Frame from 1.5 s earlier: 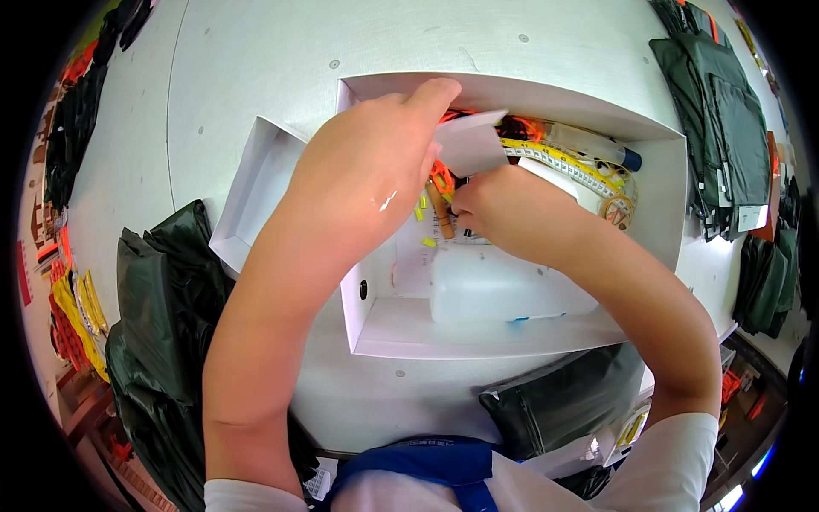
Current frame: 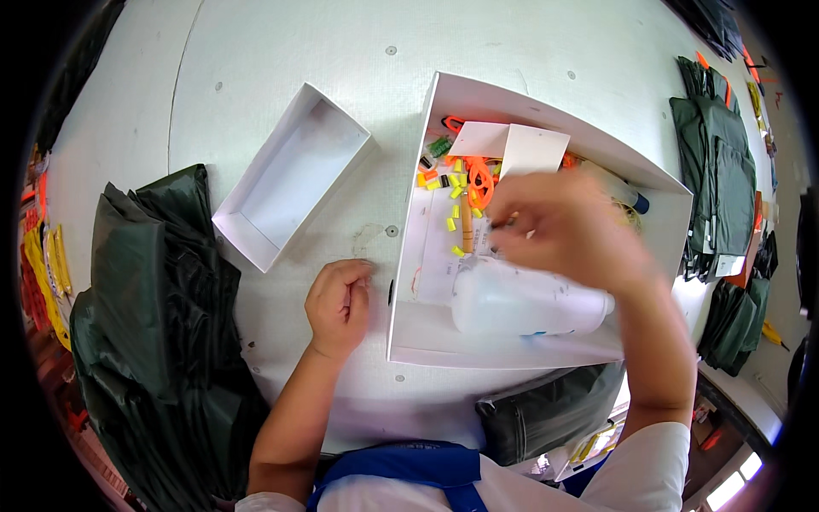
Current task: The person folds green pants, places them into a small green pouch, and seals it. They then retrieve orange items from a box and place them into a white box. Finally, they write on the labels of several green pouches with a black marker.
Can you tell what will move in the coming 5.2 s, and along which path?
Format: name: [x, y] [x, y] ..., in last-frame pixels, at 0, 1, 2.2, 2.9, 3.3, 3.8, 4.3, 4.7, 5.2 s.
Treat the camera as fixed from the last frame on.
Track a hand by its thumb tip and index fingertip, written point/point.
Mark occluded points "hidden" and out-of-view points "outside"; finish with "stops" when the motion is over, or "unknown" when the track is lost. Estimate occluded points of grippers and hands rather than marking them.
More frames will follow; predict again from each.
small white open box: [292, 177] [292, 177] [252, 149] [274, 133] [373, 88] [376, 118] [572, 192] [517, 199] [515, 210]
yellow measuring tape: [597, 208] [597, 208] [541, 191] [608, 291] [604, 313] [615, 312] [613, 237] stops
tangle of orange and black cords: [479, 177] [479, 177] [479, 177] [547, 209] [559, 227] [555, 219] [570, 247] hidden hidden
clear tube with blue cap: [614, 188] [614, 188] [614, 188] [614, 188] [613, 212] [536, 166] hidden hidden hidden
left hand: [354, 283]/[365, 271] [368, 296]/[375, 287] [255, 292]/[242, 274] [266, 304]/[256, 291] [327, 332]/[297, 285] [332, 328]/[312, 289] [508, 303]/[526, 287] [450, 257]/[488, 226] [422, 341]/[423, 320]
right hand: [506, 235]/[504, 228] [670, 95]/[661, 72] [589, 223]/[576, 194] [629, 321]/[623, 311] [595, 380]/[588, 365] [636, 212]/[643, 166] [638, 259]/[631, 226] [728, 273]/[738, 251] [755, 302]/[770, 297]

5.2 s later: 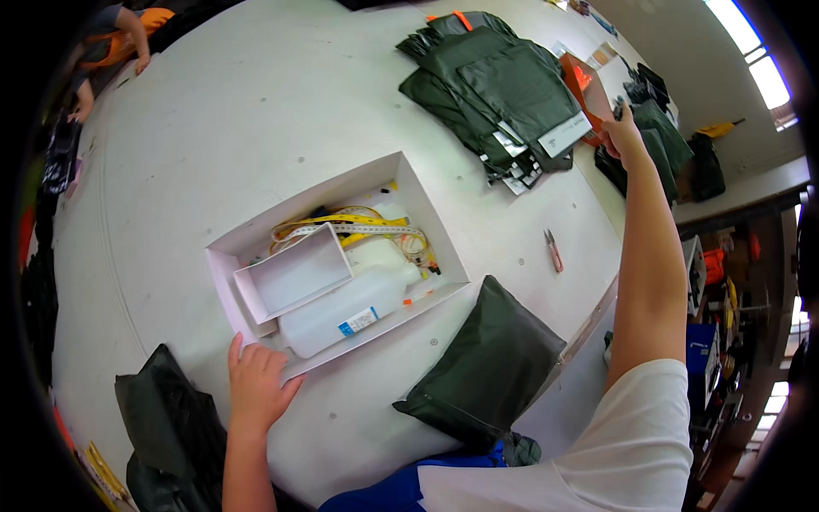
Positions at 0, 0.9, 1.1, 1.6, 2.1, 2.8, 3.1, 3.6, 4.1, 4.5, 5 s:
large white KANIU shoebox: [339, 266] [101, 225] [87, 271] [91, 333] stops
small white open box: [294, 273] [88, 243] [78, 289] [93, 354] [93, 355] [93, 355] hidden hidden hidden hidden hidden
yellow measuring tape: [365, 230] [92, 192] [74, 243] [74, 307] [67, 339] hidden hidden hidden hidden hidden hidden
white plastic bottle: [343, 311] [96, 239] [82, 276] [87, 330] [83, 357] hidden hidden hidden hidden hidden hidden
black marker: hidden hidden hidden hidden hidden [292, 197] [407, 241] [378, 354] [510, 442] [555, 443] [564, 373]
left hand: [301, 377]/[286, 362] [119, 271]/[117, 281] [105, 303]/[105, 309] [114, 356]/[109, 358] [120, 320]/[108, 310] [274, 327]/[235, 308] [320, 366]/[291, 345] [328, 374]/[284, 354] [481, 446]/[467, 442] [523, 449]/[515, 446] [490, 476]/[494, 474]
right hand: [605, 125]/[622, 103] [574, 216]/[574, 197] [573, 230]/[572, 213] [570, 252]/[571, 237] [580, 262]/[580, 247] [398, 292]/[430, 235] [357, 281]/[371, 245] [416, 313]/[406, 299] [506, 432]/[488, 419] [533, 433]/[529, 427] [546, 360]/[546, 361]

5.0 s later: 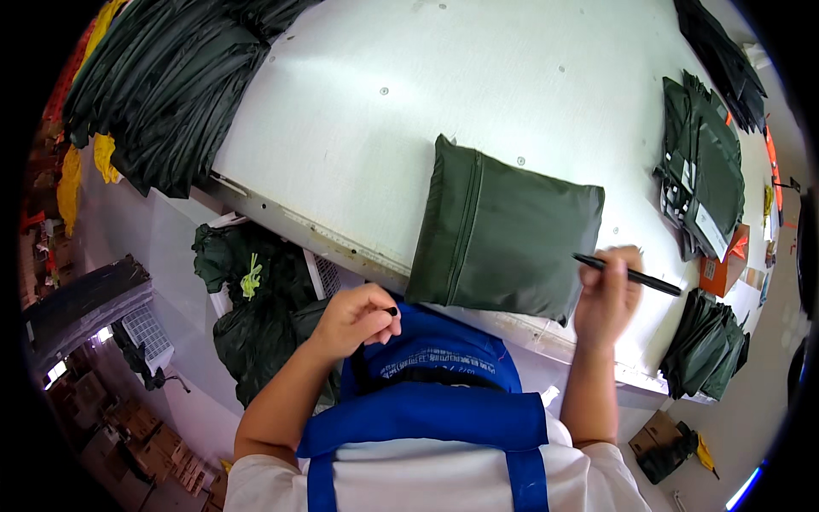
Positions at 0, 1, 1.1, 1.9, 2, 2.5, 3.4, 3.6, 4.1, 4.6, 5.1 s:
black marker: [627, 274] [490, 145] [491, 145] [480, 138] [481, 138] [607, 221] [700, 236] [693, 261] [626, 274] [614, 425] [600, 473]
filled green pouch: [507, 233] [501, 233] [501, 233] [498, 226] [499, 226] [503, 248] [472, 72] [499, 56] [612, 192] [636, 458] [597, 435]
left hand: [386, 314]/[391, 317] [456, 145]/[452, 156] [456, 146]/[452, 157] [459, 145]/[453, 154] [458, 145]/[452, 154] [430, 181]/[422, 171] [412, 88]/[415, 100] [460, 86]/[452, 100] [598, 172]/[595, 145] [614, 494]/[620, 494] [570, 454]/[580, 453]
right hand: [613, 256]/[605, 264] [477, 167]/[485, 162] [479, 168]/[487, 163] [472, 166]/[479, 160] [473, 167]/[479, 160] [593, 244]/[603, 236] [686, 239]/[700, 225] [669, 257]/[688, 243] [611, 314]/[652, 271] [602, 500]/[614, 473] [591, 454]/[594, 450]

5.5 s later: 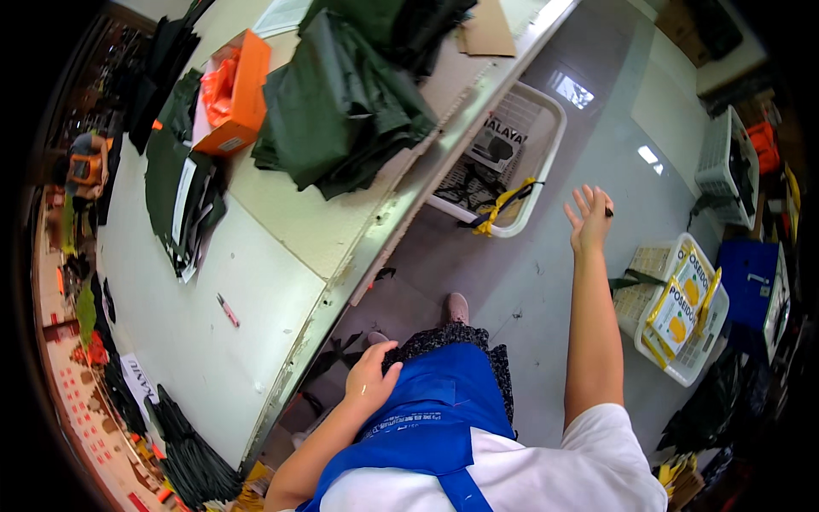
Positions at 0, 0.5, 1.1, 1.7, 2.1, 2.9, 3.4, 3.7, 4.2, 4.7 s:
black marker: [607, 211] [308, 260] [198, 223] [243, 331] [246, 322] [254, 351] [254, 352] [255, 352] [180, 233] [186, 221]
pink thread snips: [228, 310] [228, 310] [198, 320] stops
flat green pouch with white label: [169, 186] [169, 186] [165, 197] [189, 308] [206, 327] [201, 352] [197, 355] [195, 357] [169, 328] [169, 328]
left hand: [399, 365]/[393, 344] [260, 347]/[249, 333] [219, 329]/[210, 321] [256, 356]/[242, 348] [287, 371]/[271, 358] [285, 370]/[270, 359] [286, 370]/[271, 359] [285, 371]/[271, 359] [290, 372]/[277, 355] [235, 338]/[224, 327]
right hand: [598, 189]/[596, 189] [298, 260]/[291, 247] [200, 223]/[191, 223] [250, 341]/[236, 331] [251, 325]/[237, 322] [260, 359]/[255, 358] [259, 359]/[254, 358] [260, 359]/[255, 358] [190, 239]/[171, 237] [188, 220]/[183, 224]

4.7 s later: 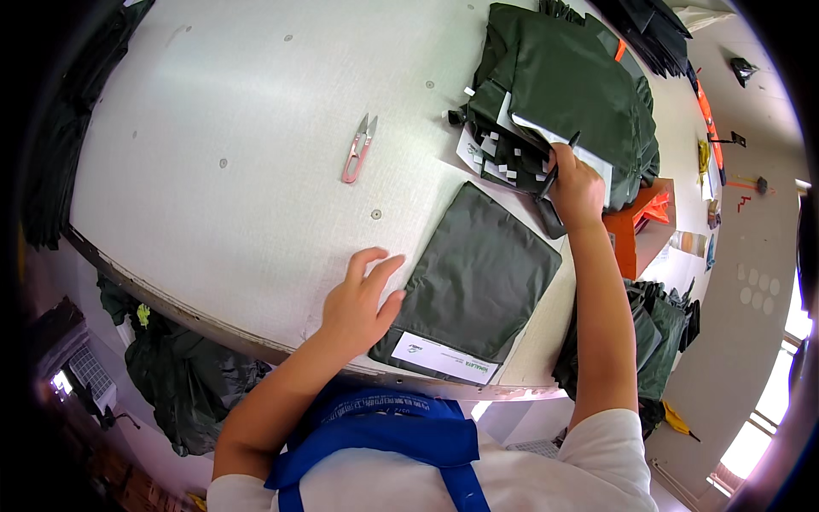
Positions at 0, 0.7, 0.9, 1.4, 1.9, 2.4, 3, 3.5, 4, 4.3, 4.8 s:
black marker: [558, 166] [431, 266] [424, 262] [418, 269] [542, 147] [448, 318] [418, 265] [437, 259] [566, 183] [507, 249] [408, 296]
flat green pouch with white label: [563, 96] [480, 276] [480, 272] [483, 272] [481, 303] [481, 303] hidden hidden hidden hidden hidden
flat green pouch with white label: hidden [552, 101] [552, 101] [552, 101] [565, 92] [484, 236] [472, 264] [475, 260] [494, 299] [494, 299] hidden
flat green pouch with white label: hidden hidden hidden hidden hidden [570, 115] [570, 115] [570, 115] [576, 110] [523, 148] [439, 227]
left hand: [399, 296]/[402, 261] [383, 310]/[381, 274] [381, 304]/[380, 270] [379, 303]/[379, 272] [390, 329]/[390, 299] [372, 312]/[367, 276] [375, 305]/[374, 272] [375, 306]/[378, 278] [386, 346]/[399, 331] [383, 327]/[395, 306] [359, 330]/[371, 306]
right hand: [557, 170]/[555, 161] [407, 257]/[406, 248] [401, 252]/[406, 253] [396, 256]/[403, 256] [522, 142]/[537, 123] [440, 316]/[442, 296] [389, 256]/[396, 254] [414, 239]/[416, 228] [562, 183]/[562, 159] [501, 245]/[492, 228] [374, 291]/[375, 279]

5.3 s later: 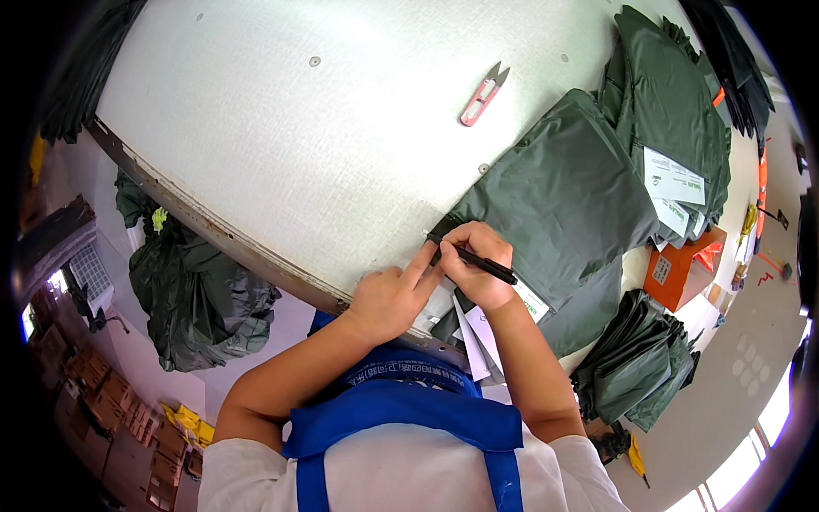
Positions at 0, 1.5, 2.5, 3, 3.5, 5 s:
black marker: [473, 260] [552, 320] [641, 203] [622, 229] [591, 257] [481, 260]
pink thread snips: [484, 95] [484, 95] [484, 95] [484, 95] [497, 264] hidden
flat green pouch with white label: hidden hidden [480, 207] [342, 123] stops
flat green pouch with white label: [553, 205] [506, 273] [235, 88] stops
stack of green labeled pouches: [668, 128] [668, 128] [664, 135] [660, 145] [644, 173] [587, 177]
left hand: [417, 289]/[440, 262] [443, 265]/[433, 230] [482, 282]/[490, 269] [376, 146]/[391, 131] [464, 301]/[493, 272] [420, 282]/[442, 251]
right hand: [445, 246]/[451, 243] [537, 304]/[571, 304] [624, 206]/[654, 186] [631, 224]/[634, 212] [599, 250]/[602, 241] [447, 246]/[457, 245]

